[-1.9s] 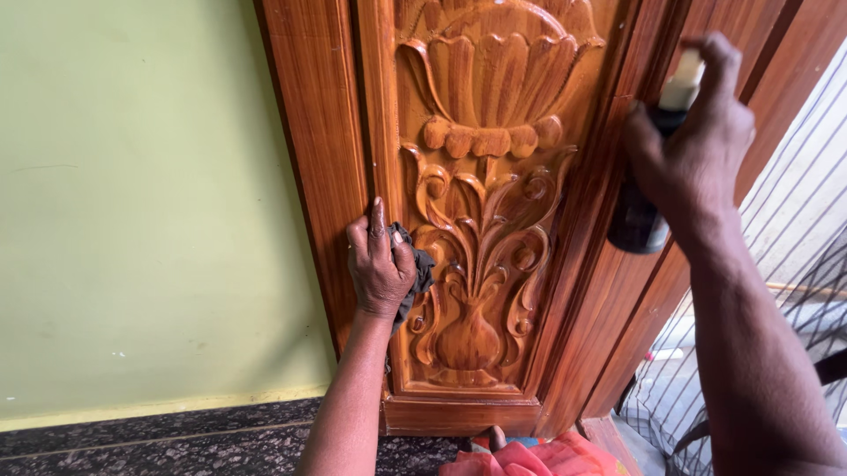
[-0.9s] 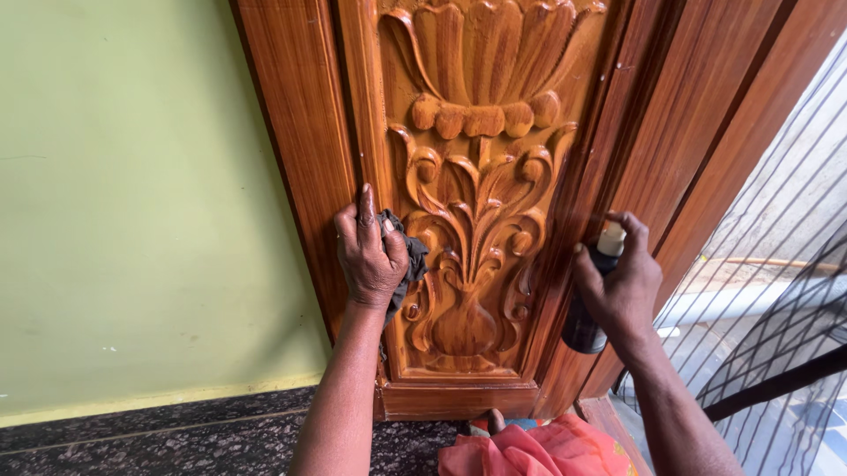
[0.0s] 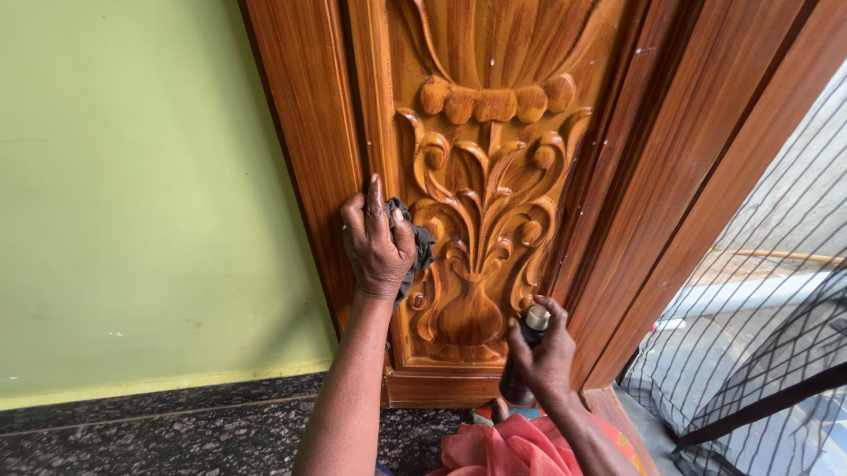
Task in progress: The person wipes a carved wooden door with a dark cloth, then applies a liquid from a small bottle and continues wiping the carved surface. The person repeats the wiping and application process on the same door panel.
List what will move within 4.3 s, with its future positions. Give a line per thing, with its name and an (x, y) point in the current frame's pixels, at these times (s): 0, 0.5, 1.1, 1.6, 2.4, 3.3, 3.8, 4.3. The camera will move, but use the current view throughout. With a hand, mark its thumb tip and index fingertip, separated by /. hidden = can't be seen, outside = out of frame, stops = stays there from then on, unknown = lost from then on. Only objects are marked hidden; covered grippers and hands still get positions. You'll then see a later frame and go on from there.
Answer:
small dark spray bottle with white nozzle: (524, 358) (468, 379) hidden hidden hidden hidden hidden hidden
dark grey cloth: (416, 246) (416, 247) (414, 248) (418, 243) (478, 238) (505, 216) (590, 100) (604, 62)
left hand: (397, 210)/(375, 177) (398, 212)/(375, 181) (397, 214)/(379, 187) (401, 219)/(390, 196) (435, 171)/(432, 170) (460, 165)/(476, 139) (515, 165)/(485, 102) (488, 197)/(461, 137)
right hand: (514, 321)/(542, 298) (455, 354)/(474, 327) (368, 436)/(364, 400) (380, 416)/(368, 407) (519, 215)/(517, 208) (540, 198)/(564, 144) (624, 44)/outside outside

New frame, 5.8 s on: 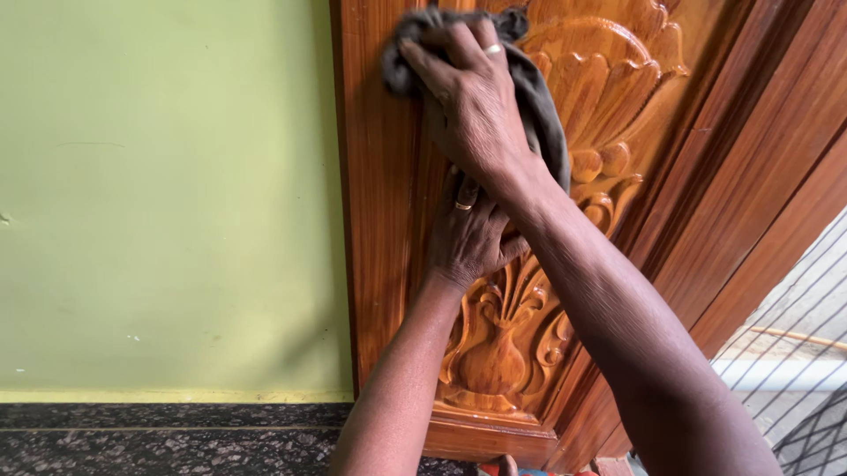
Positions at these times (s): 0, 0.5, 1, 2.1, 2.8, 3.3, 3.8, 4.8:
dark grey cloth: (523, 90) (475, 89) (430, 217) (431, 258) (425, 307) (422, 354) (419, 380) (480, 406)
left hand: (537, 234)/(518, 177) (525, 237)/(509, 182) (516, 259)/(504, 206) (380, 248)/(370, 210) (376, 304)/(369, 286) (383, 353)/(375, 335) (384, 389)/(385, 380) (449, 416)/(447, 413)
right hand: (431, 75)/(406, 28) (396, 61)/(357, 8) (373, 219)/(335, 190) (364, 276)/(367, 230) (398, 320)/(382, 298) (395, 374)/(379, 347) (397, 403)/(375, 379) (462, 425)/(440, 396)

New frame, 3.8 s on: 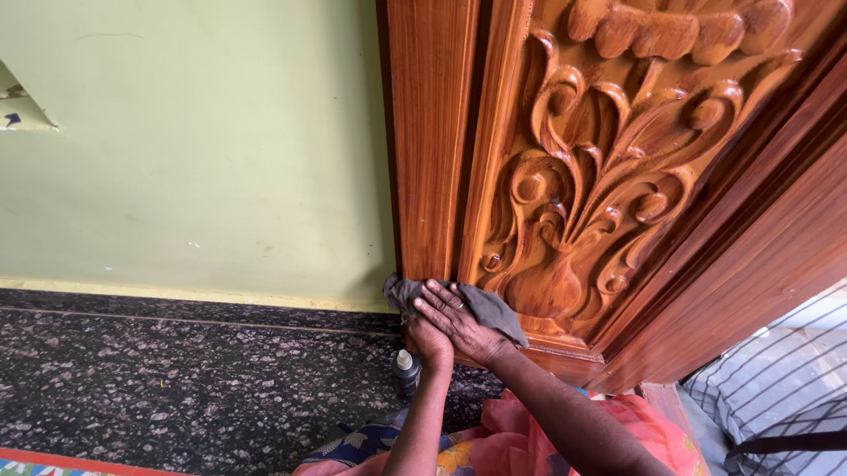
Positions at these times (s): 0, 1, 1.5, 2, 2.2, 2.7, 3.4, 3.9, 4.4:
dark grey cloth: (463, 301) (527, 332) (669, 324) (739, 251) (760, 208) outside outside (780, 214) (759, 259)
left hand: (427, 306)/(427, 297) (493, 337)/(490, 334) (675, 314)/(661, 284) (790, 317)/(742, 244) (812, 295)/(753, 213) (790, 279)/(765, 197) (778, 227)/(750, 163) (748, 149)/(757, 108) (714, 181)/(697, 161)
right hand: (440, 325)/(418, 300) (507, 351)/(486, 321) (696, 327)/(701, 322) (657, 286)/(694, 259) (692, 241)/(742, 210) outside outside (779, 205)/(815, 143) outside/(831, 180)

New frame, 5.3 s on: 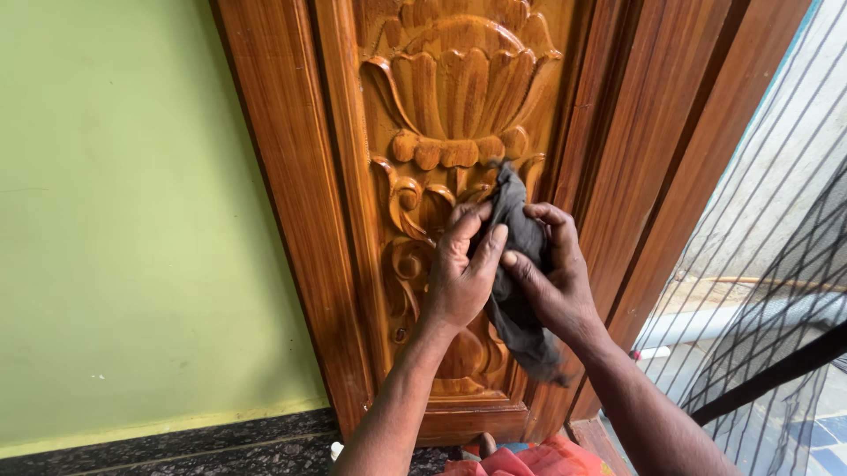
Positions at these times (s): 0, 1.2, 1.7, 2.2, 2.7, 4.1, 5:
dark grey cloth: (521, 264) (524, 132) (504, 144) (466, 175) (505, 178) (387, 127) (408, 180)
left hand: (504, 226)/(505, 206) (436, 264)/(415, 228) (434, 262)/(413, 227) (433, 263)/(413, 227) (432, 264)/(413, 228) stops
right hand: (506, 253)/(528, 208) (525, 60)/(539, 22) (453, 26)/outside (482, 40)/(440, 6) (533, 42)/(524, 22) (395, 169)/(377, 135) (416, 202)/(398, 167)

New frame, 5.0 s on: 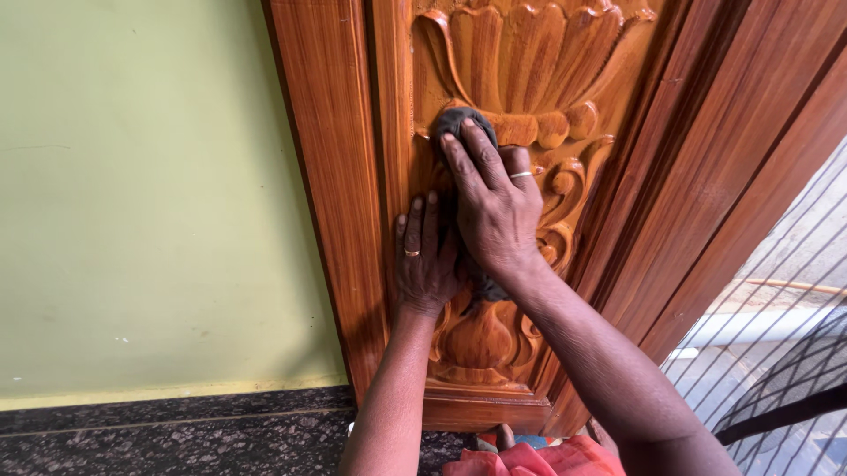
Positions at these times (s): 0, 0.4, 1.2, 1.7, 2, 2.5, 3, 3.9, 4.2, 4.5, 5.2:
dark grey cloth: (463, 152) (469, 148) (509, 202) (537, 202) (550, 205) (586, 226) (561, 204) (543, 237) (506, 237) (474, 233) (439, 238)
right hand: (469, 177)/(453, 136) (471, 167)/(458, 124) (524, 178)/(515, 137) (552, 176)/(542, 135) (569, 160)/(568, 120) (593, 170)/(591, 159) (564, 176)/(554, 154) (563, 176)/(553, 161) (513, 196)/(504, 167) (473, 200)/(461, 165) (441, 186)/(427, 163)

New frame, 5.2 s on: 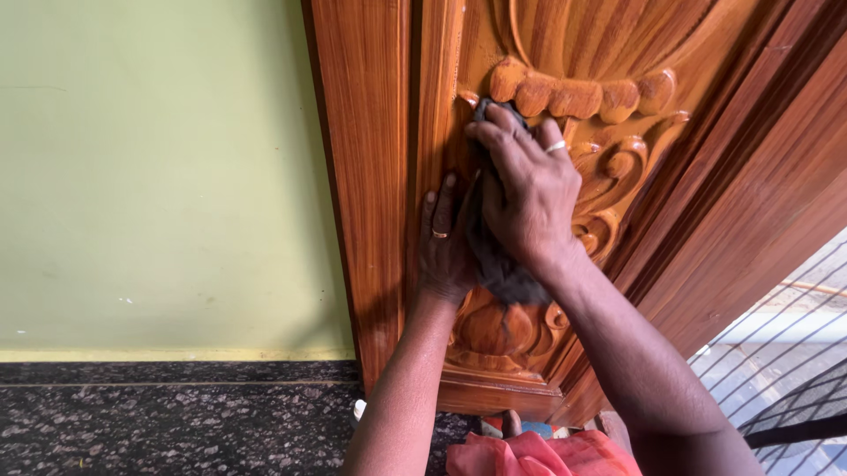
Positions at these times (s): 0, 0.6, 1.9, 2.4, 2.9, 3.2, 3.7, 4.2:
dark grey cloth: (487, 218) (464, 226) (490, 252) (501, 214) (511, 247) (494, 261) (513, 257) (522, 226)
left hand: (502, 227)/(484, 186) (494, 228)/(473, 190) (472, 192)/(452, 127) (475, 195)/(454, 130) (473, 196)/(456, 133) stops
right hand: (493, 158)/(482, 129) (472, 181)/(449, 142) (485, 204)/(485, 183) (494, 155)/(505, 135) (532, 209)/(517, 190) (497, 200)/(497, 180) (521, 221)/(521, 202) (531, 175)/(524, 165)

